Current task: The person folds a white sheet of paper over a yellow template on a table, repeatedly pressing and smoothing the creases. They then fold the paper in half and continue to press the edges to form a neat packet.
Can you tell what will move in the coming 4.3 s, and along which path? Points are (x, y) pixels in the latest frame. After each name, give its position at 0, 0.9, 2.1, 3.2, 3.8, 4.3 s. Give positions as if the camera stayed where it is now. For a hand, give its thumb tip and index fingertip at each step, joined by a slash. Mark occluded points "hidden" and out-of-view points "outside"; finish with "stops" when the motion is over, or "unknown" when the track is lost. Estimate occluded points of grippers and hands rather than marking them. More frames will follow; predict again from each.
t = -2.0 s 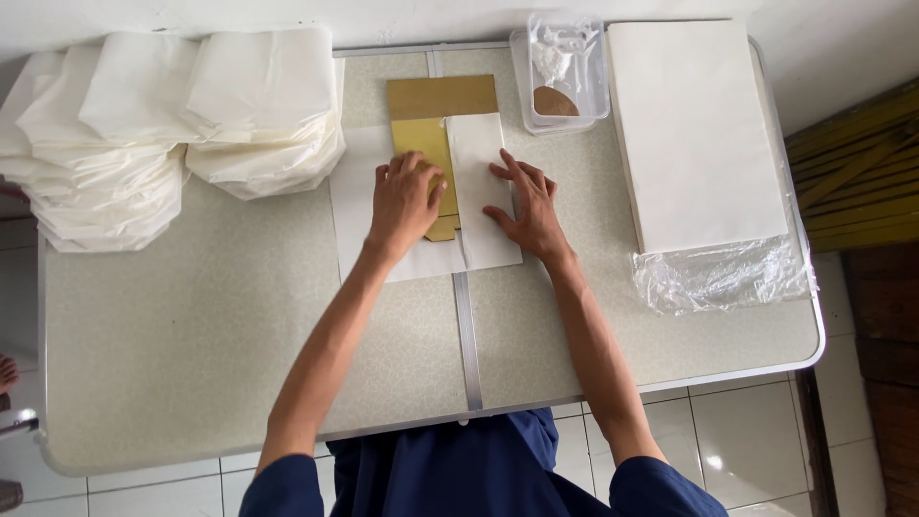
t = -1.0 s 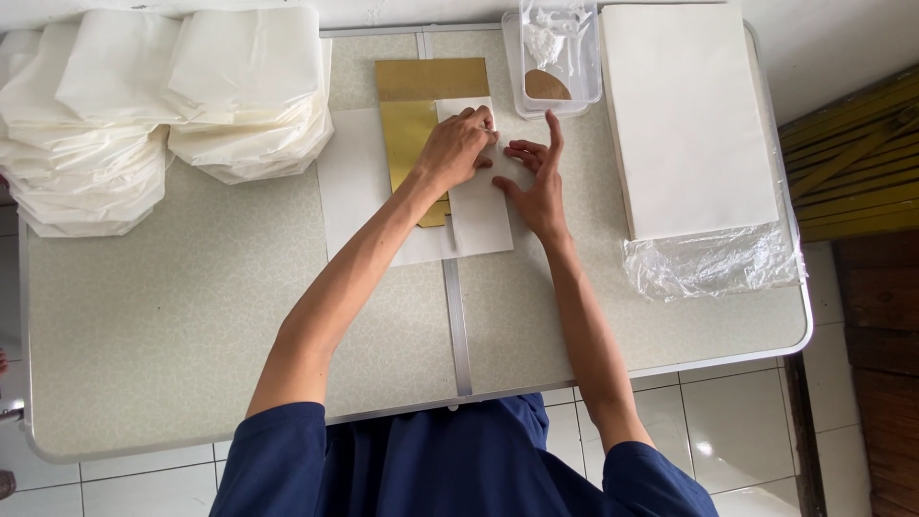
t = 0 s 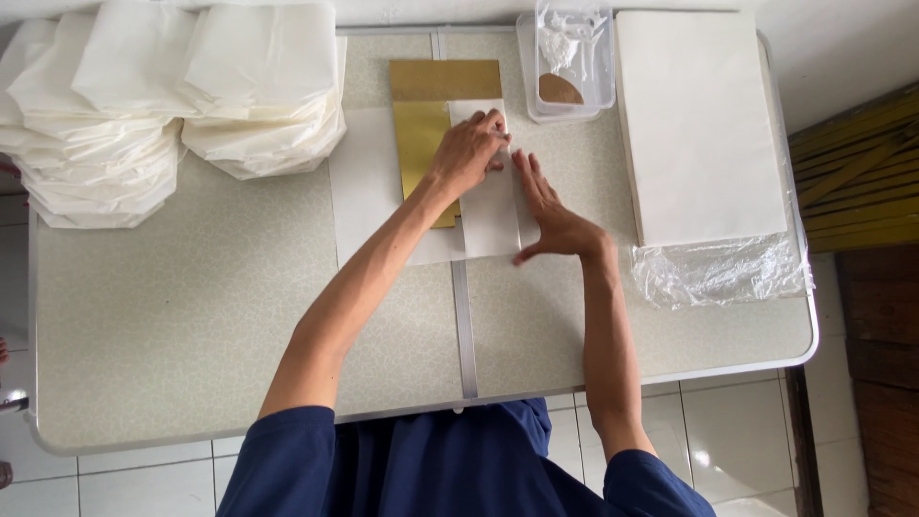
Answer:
white paper sheet: (468, 204) (468, 184) (477, 183) (463, 174) (459, 168) (463, 180)
left hand: (501, 165)/(501, 148) (395, 176)/(405, 162) (425, 187)/(403, 134) (475, 191)/(451, 148) (476, 198)/(472, 168) (471, 205)/(477, 164)
right hand: (509, 275)/(517, 154) (493, 197)/(505, 141) (509, 209)/(494, 153) (482, 197)/(504, 148) stops

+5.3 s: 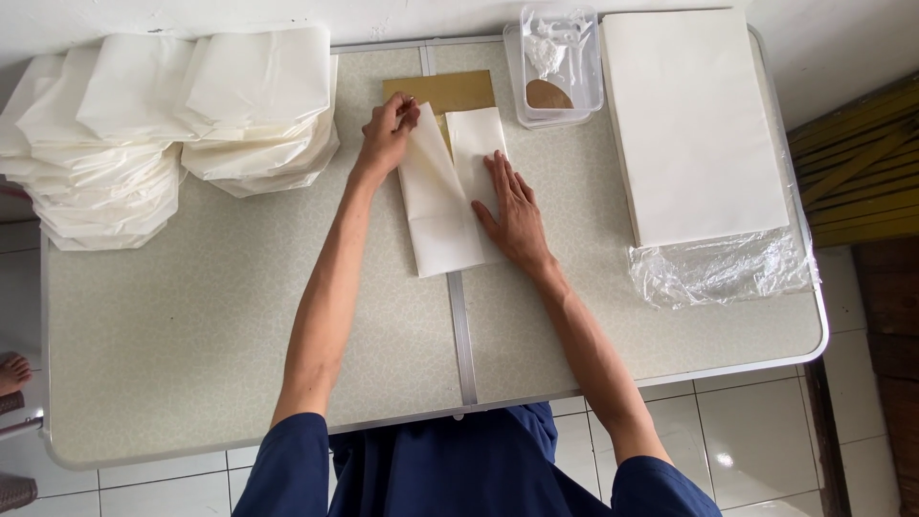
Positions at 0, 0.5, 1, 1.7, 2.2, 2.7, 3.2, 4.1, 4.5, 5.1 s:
yellow cardboard template: (442, 95) (442, 95) (442, 95) (442, 95) (442, 95) (442, 95) (442, 95) (429, 84) (426, 84) (452, 72)
left hand: (418, 107)/(417, 117) (409, 102)/(413, 106) (435, 112)/(434, 116) (444, 115)/(435, 119) (441, 113)/(435, 116) (457, 112)/(441, 117) (469, 139)/(463, 138) (471, 176)/(455, 124) (474, 176)/(451, 123) (477, 193)/(458, 122)
right hand: (475, 203)/(496, 154) (477, 201)/(496, 154) (476, 205)/(502, 151) (476, 205)/(504, 150) (475, 204)/(503, 150) (475, 204)/(508, 151) (468, 203)/(504, 148) (454, 263)/(481, 157) (455, 260)/(478, 162) (451, 238)/(482, 155)

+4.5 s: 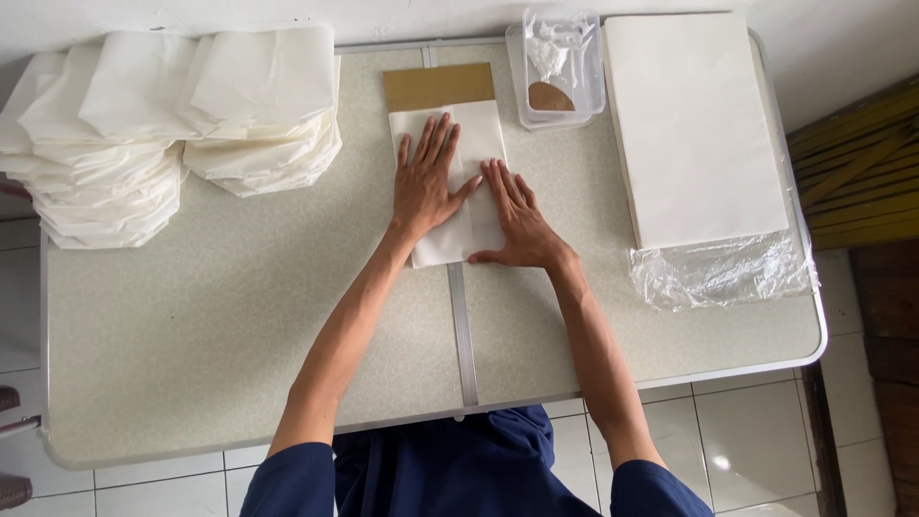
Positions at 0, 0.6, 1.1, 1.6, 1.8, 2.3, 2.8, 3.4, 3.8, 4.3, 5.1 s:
yellow cardboard template: (439, 86) (470, 76) (470, 76) (470, 76) (470, 76) (457, 80) (465, 88) (457, 89) stops
left hand: (482, 179)/(460, 125) (485, 196)/(467, 124) (479, 174)/(437, 79) (478, 121)/(450, 39) (476, 105)/(449, 47) (466, 188)/(467, 160) (476, 275)/(485, 241) (477, 268)/(484, 243) (477, 273)/(484, 245) (479, 269)/(474, 229) (471, 256)/(459, 210)
right hand: (463, 264)/(487, 164) (459, 241)/(492, 158) (462, 237)/(492, 161) (468, 240)/(498, 164) (468, 240)/(496, 164) (464, 245)/(497, 162) (476, 220)/(519, 147) (473, 224)/(522, 144) (471, 221)/(520, 146) (509, 191)/(517, 149) (508, 155)/(493, 152)

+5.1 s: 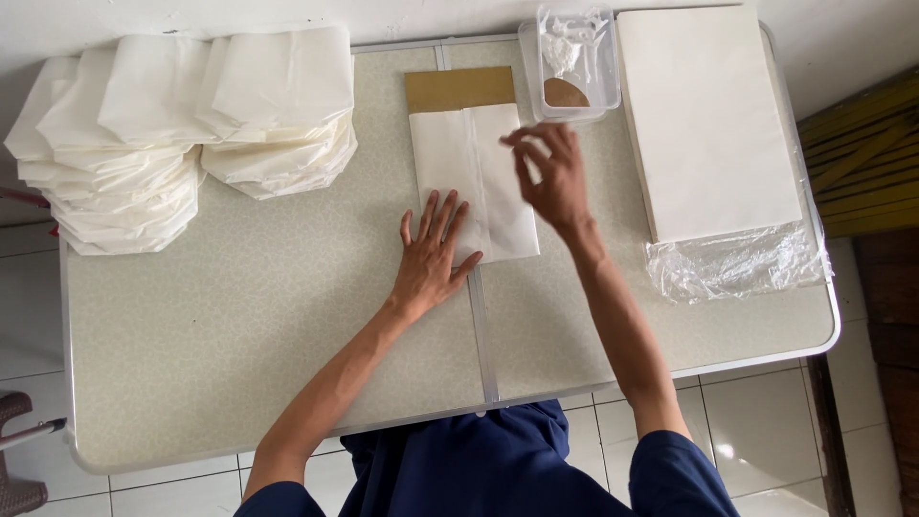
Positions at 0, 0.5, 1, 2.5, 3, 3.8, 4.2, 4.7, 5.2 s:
left hand: (481, 253)/(468, 207) (453, 241)/(457, 215) (483, 283)/(460, 203) (466, 249)/(460, 246) (480, 278)/(482, 239) (466, 252)/(464, 249) stops
right hand: (519, 150)/(504, 147) (492, 263)/(485, 211) (500, 264)/(485, 207) (480, 266)/(475, 215) (497, 240)/(492, 206) (572, 90)/(573, 61) (585, 104)/(569, 62) (501, 243)/(494, 237) (500, 264)/(481, 261)

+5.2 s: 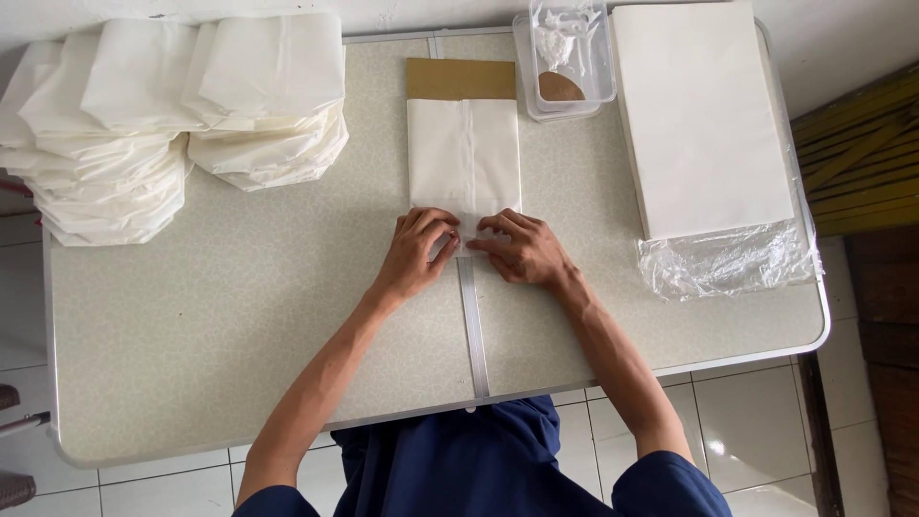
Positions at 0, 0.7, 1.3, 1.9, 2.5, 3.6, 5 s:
white paper sheet: (465, 177) (466, 177) (466, 176) (466, 181) (462, 179) (461, 188) (456, 195)
yellow cardboard template: (461, 79) (461, 79) (461, 79) (459, 84) (467, 83) (456, 90) (447, 95)
left hand: (457, 241)/(456, 239) (462, 247)/(458, 242) (469, 255)/(466, 244) (476, 264)/(479, 240) (428, 227)/(445, 201) (440, 227)/(431, 196) (425, 223)/(435, 204)
right hand: (491, 249)/(472, 246) (497, 243)/(474, 250) (502, 227)/(477, 217) (502, 222)/(488, 203) (492, 228)/(513, 159) (508, 204)/(536, 150) (485, 262)/(468, 211)

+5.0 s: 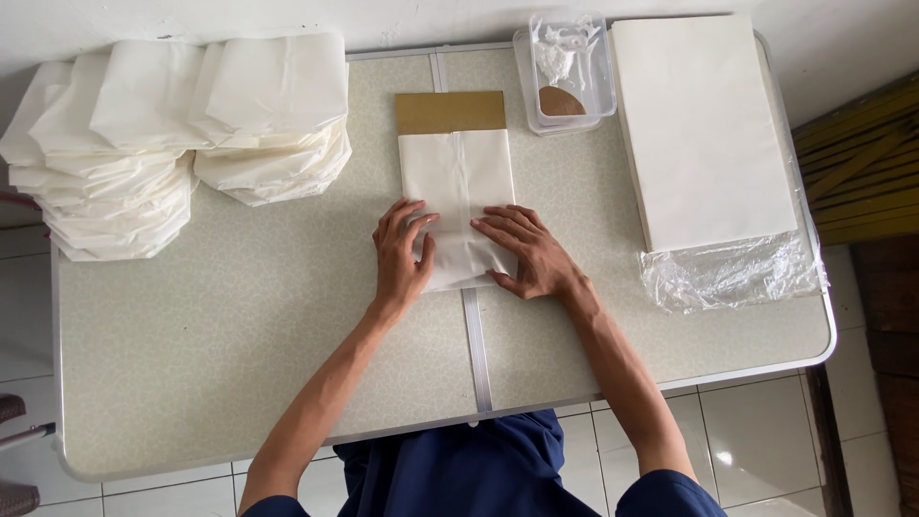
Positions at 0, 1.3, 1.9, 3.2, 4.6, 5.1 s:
yellow cardboard template: (451, 112) (455, 108) (460, 115) (473, 133) stops
left hand: (429, 237)/(439, 219) (458, 281)/(467, 236) (440, 243)/(443, 206) (448, 244)/(454, 227) (449, 242)/(451, 238) (448, 241)/(449, 227)
right hand: (488, 277)/(472, 226) (506, 255)/(478, 202) (491, 251)/(483, 200) (486, 252)/(487, 194) (488, 252)/(447, 194) (471, 246)/(449, 185)

